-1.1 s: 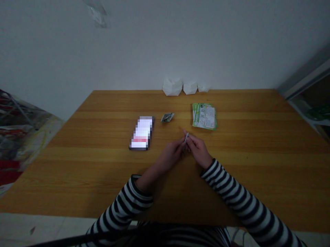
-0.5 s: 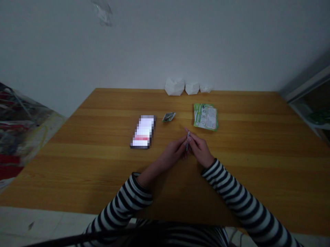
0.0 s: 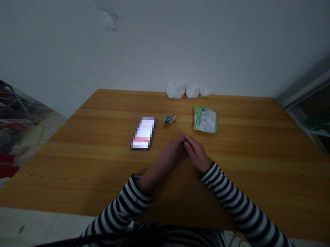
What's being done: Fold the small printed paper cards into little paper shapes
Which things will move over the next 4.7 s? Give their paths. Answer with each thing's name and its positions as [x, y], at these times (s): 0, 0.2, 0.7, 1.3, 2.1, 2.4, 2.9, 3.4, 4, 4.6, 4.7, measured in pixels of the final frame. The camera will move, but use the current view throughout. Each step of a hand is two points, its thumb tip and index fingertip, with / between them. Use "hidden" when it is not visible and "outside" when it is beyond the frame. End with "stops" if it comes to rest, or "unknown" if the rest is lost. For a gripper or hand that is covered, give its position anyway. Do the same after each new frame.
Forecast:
small folded printed paper boat: [184, 141] [185, 143] [183, 144] [185, 146] [184, 146] [183, 149] [184, 148] [184, 154] [186, 142] stops
left hand: [183, 145]/[187, 142] [183, 146]/[190, 142] [186, 142]/[186, 136] [185, 144]/[191, 140] [183, 145]/[187, 145] [182, 145]/[182, 147] [184, 141]/[181, 145] [186, 147]/[184, 149] [176, 133]/[175, 142] [188, 149]/[182, 146] [187, 147]/[182, 147]
right hand: [184, 144]/[182, 131] [186, 145]/[181, 134] [188, 143]/[185, 144] [185, 142]/[185, 142] [185, 143]/[185, 144] [184, 145]/[184, 147] [185, 144]/[186, 147] [183, 148]/[186, 151] [195, 137]/[194, 141] [199, 141]/[197, 143] [201, 142]/[198, 143]

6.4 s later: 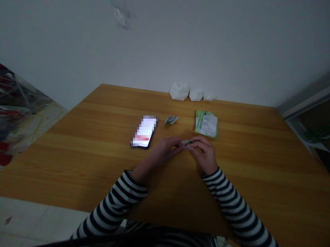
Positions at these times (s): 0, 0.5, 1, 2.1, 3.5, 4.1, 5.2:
small folded printed paper boat: [187, 143] [188, 143] [186, 140] [186, 143] [184, 148] [183, 147] [180, 146]
left hand: [183, 149]/[182, 149] [183, 147]/[184, 145] [181, 144]/[184, 143] [186, 140]/[188, 137] [188, 151]/[186, 149] [184, 148]/[182, 148] [178, 145]/[178, 147]
right hand: [189, 146]/[187, 148] [189, 146]/[189, 147] [194, 144]/[190, 145] [190, 141]/[186, 139] [187, 150]/[187, 148] [186, 148]/[183, 148] [182, 146]/[182, 143]

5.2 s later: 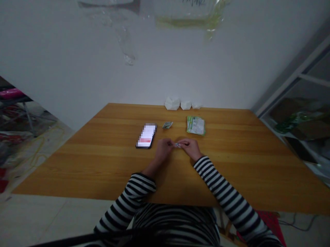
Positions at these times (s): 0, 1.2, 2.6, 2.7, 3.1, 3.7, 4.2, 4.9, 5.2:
small folded printed paper boat: [177, 145] [183, 142] [179, 146] [178, 147] [178, 145] [175, 136] [180, 139] [183, 141] [182, 141]
small folded printed paper boat: [168, 125] [168, 125] [168, 125] [168, 125] [168, 125] [168, 125] [168, 125] [168, 125] [176, 132]
left hand: [175, 145]/[175, 146] [174, 142]/[174, 148] [179, 146]/[176, 154] [177, 147]/[177, 153] [176, 147]/[177, 152] [175, 140]/[176, 138] [178, 141]/[181, 139] [169, 123]/[169, 126] [175, 131]/[175, 134]
right hand: [178, 144]/[178, 143] [189, 140]/[189, 139] [179, 143]/[179, 144] [177, 144]/[179, 148] [181, 143]/[182, 147] [182, 139]/[182, 138] [181, 140]/[180, 141] [184, 141]/[184, 144] [183, 141]/[185, 145]

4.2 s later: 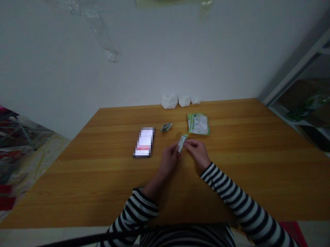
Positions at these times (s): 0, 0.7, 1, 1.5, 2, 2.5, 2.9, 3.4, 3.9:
small folded printed paper boat: [182, 143] [185, 144] [185, 144] [186, 144] stops
small folded printed paper boat: [166, 128] [168, 127] [177, 134] [181, 139] [184, 140] [182, 140] [183, 139] [183, 139] [185, 141]
left hand: [181, 146]/[184, 142] [169, 124]/[168, 128] [175, 134]/[176, 136] [181, 140]/[183, 143] [183, 139]/[187, 138] [181, 136]/[182, 138] [184, 137]/[185, 136] [183, 137]/[184, 136] [187, 143]/[187, 140]
right hand: [184, 144]/[183, 144] [186, 144]/[188, 148] stops

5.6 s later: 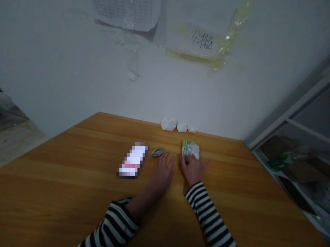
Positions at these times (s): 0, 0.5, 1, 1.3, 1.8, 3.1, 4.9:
green and white printed paper card: [191, 150] [191, 150] [192, 152] [192, 152] [174, 159] [172, 164] [175, 157]
left hand: [172, 169]/[175, 157] [171, 170]/[176, 162] [172, 168]/[176, 161] [172, 166]/[175, 161] [172, 160]/[180, 166] [170, 160]/[179, 163] [170, 154]/[171, 153]
right hand: [184, 157]/[184, 157] [183, 157]/[187, 153] [189, 158]/[186, 156] [191, 159]/[189, 158] [182, 168]/[179, 163] [174, 177]/[173, 170] [181, 168]/[179, 164]

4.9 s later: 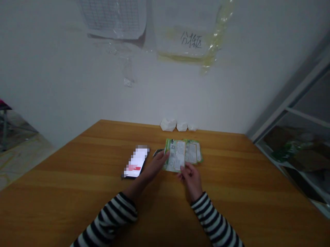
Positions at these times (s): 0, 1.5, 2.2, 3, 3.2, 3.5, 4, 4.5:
green and white printed paper card: [175, 156] [174, 167] [175, 167] [173, 170] stops
left hand: [171, 154]/[172, 153] [169, 168]/[172, 164] [171, 170]/[170, 165] [168, 166]/[170, 167] stops
right hand: [183, 166]/[181, 162] [174, 179]/[173, 177] [182, 170]/[180, 172] [178, 172]/[176, 172] stops

